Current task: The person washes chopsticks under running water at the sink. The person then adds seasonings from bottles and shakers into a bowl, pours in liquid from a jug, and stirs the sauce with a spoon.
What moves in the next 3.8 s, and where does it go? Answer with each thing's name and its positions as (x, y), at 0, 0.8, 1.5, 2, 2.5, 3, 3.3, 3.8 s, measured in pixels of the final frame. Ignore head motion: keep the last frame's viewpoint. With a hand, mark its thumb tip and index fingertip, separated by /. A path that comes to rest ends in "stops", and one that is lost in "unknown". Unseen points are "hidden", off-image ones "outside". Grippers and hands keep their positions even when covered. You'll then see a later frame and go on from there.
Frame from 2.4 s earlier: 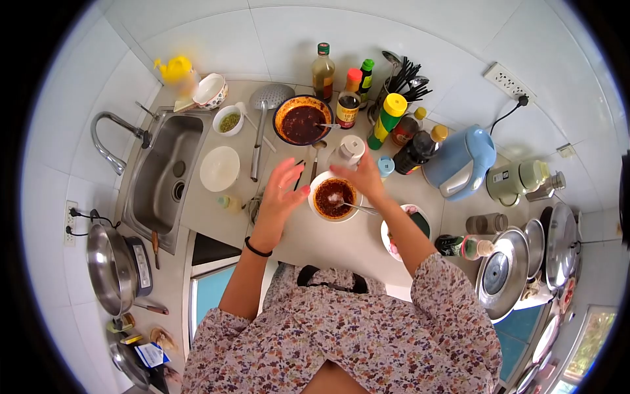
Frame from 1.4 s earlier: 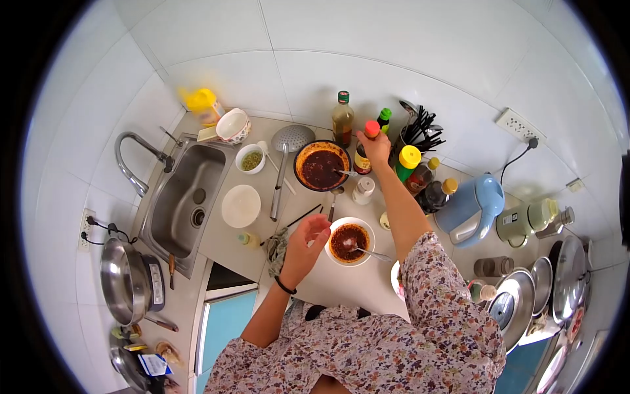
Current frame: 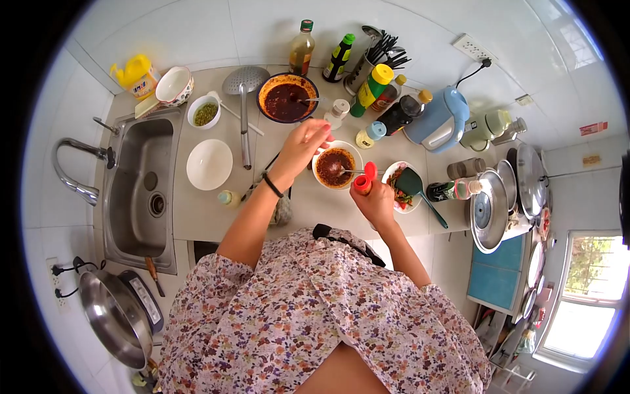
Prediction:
red-capped sauce bottle: (372, 200) (380, 203) (385, 207) (388, 209) (385, 206) (385, 126) (349, 61) (341, 76)
left hand: (329, 129)/(334, 127) (294, 146)/(298, 144) (296, 145)/(299, 143) (297, 145)/(300, 143) (297, 147)/(300, 145) (295, 143)/(299, 143) (280, 147)/(284, 145) (289, 147)/(293, 144)
right hand: (352, 188)/(361, 187) (352, 187)/(361, 188) (356, 191)/(364, 191) (358, 193)/(365, 192) (360, 191)/(368, 191) (385, 95)/(390, 102) (344, 44)/(352, 48) (339, 58)/(358, 41)

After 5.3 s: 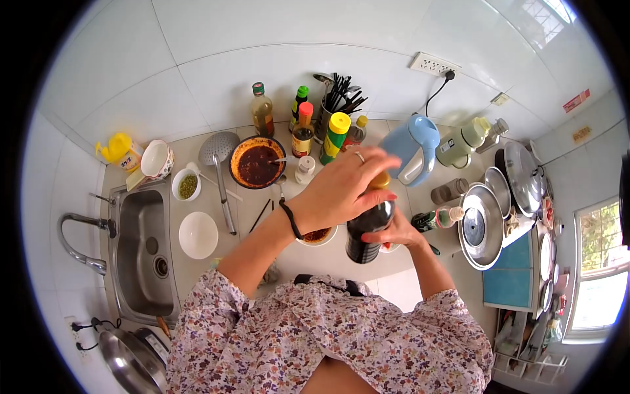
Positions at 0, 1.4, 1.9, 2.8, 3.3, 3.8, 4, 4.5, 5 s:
dark bottle with gold cap: (369, 222) (353, 246) (355, 247) (360, 249) (396, 231) (374, 161) (369, 160) stops
left hand: (386, 194)/(391, 163) (266, 229)/(270, 226) (269, 232)/(272, 229) (314, 241)/(311, 207) (385, 223)/(405, 195) (280, 213)/(274, 191) (273, 230)/(266, 211) (280, 240)/(275, 228) (269, 264)/(264, 253)
right hand: (366, 236)/(361, 203) (347, 261)/(361, 243) (349, 262)/(363, 244) (346, 262)/(364, 237) (376, 238)/(392, 208) (362, 162)/(382, 148) (364, 161)/(385, 147) (381, 131)/(373, 133) (339, 224)/(342, 217)

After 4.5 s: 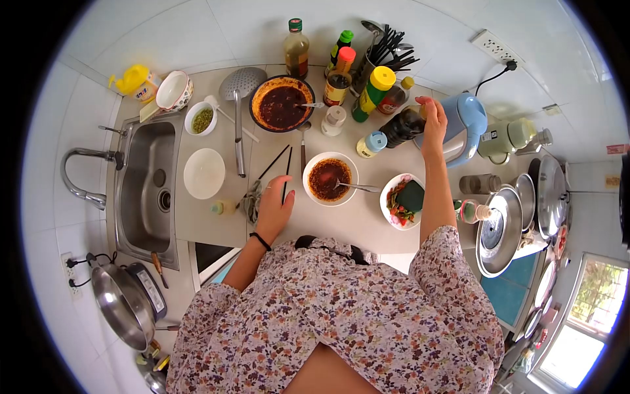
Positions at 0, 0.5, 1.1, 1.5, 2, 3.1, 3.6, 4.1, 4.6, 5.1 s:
left hand: (291, 193)/(288, 179) (275, 215)/(272, 203) (278, 222)/(273, 204) stops
right hand: (429, 99)/(420, 99) (360, 188)/(364, 181) (363, 180)/(355, 182) stops

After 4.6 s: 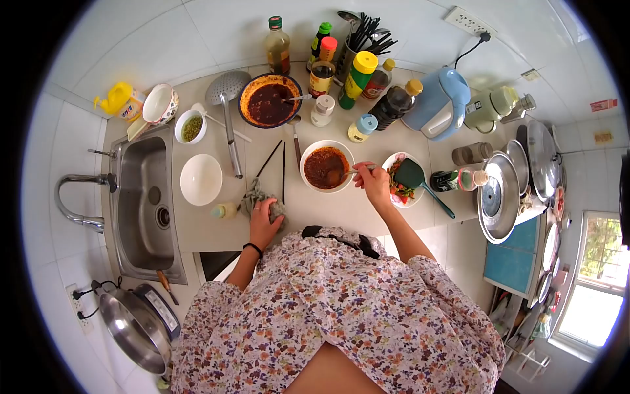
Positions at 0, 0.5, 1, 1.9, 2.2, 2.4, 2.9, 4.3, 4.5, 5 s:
right hand: (359, 164)/(353, 166) (357, 163)/(350, 164) (361, 165)/(355, 168) (358, 168)/(352, 169) (354, 166)/(347, 167) (360, 163)/(354, 164) (356, 166)/(350, 167) (360, 166)/(354, 167) (357, 168)/(351, 169) (348, 174)/(352, 166)

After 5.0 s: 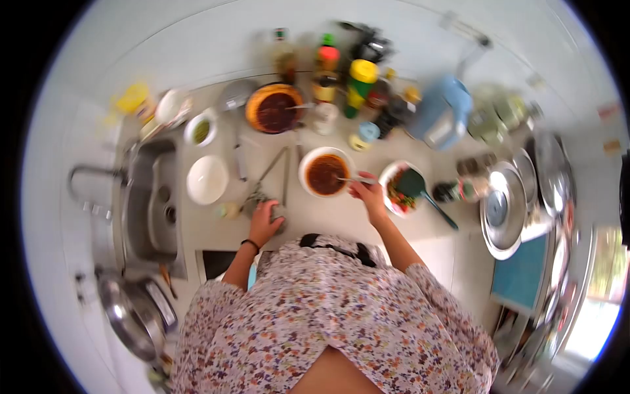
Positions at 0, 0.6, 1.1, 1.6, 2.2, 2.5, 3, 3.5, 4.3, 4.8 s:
metal spoon: (353, 179) (344, 181) (344, 181) (349, 184) (321, 223) (326, 213) (329, 205) stops
white bowl of chili sauce: (327, 172) (327, 172) (324, 169) (325, 174) (300, 208) (304, 201) stops
left hand: (281, 219)/(276, 204) (260, 231)/(254, 217) (251, 267)/(244, 257) (221, 272)/(215, 262) (205, 270)/(202, 260) (212, 273)/(210, 262) (280, 283)/(277, 273) (335, 264)/(338, 254) (346, 248)/(334, 239) (348, 246)/(323, 237)
right hand: (354, 181)/(358, 174) (323, 213)/(319, 210) (326, 181)/(318, 183) (327, 189)/(323, 187) (306, 220)/(305, 215) (311, 212)/(313, 205) (354, 251)/(347, 250) (418, 267)/(409, 264) (523, 158)/(518, 153) (511, 121)/(525, 124)

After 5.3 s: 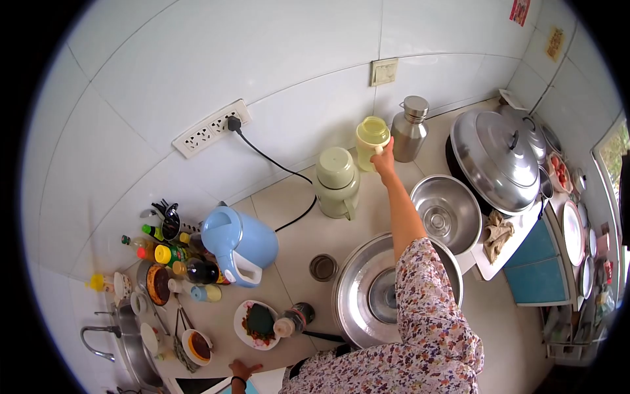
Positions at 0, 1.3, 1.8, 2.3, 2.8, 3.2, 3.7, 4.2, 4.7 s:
smoky transparent tumbler: (323, 268) (323, 268) (321, 270) (302, 288) (260, 328) (215, 341) (198, 351) (203, 386) (206, 371)
left hand: (262, 367)/(242, 362) (260, 366)/(239, 360) (262, 365)/(239, 360) (261, 363)/(240, 360) (208, 336)/(222, 312) (188, 347)/(208, 326) (174, 357)/(184, 335) (182, 375)/(189, 368) (194, 354)/(202, 354)
right hand: (372, 158)/(392, 135) (366, 182)/(371, 177) (322, 286)/(316, 254) (307, 303)/(288, 281) (269, 349)/(236, 324) (222, 388)/(177, 342) (203, 393)/(168, 359) outside/(176, 381) (207, 386)/(188, 364)

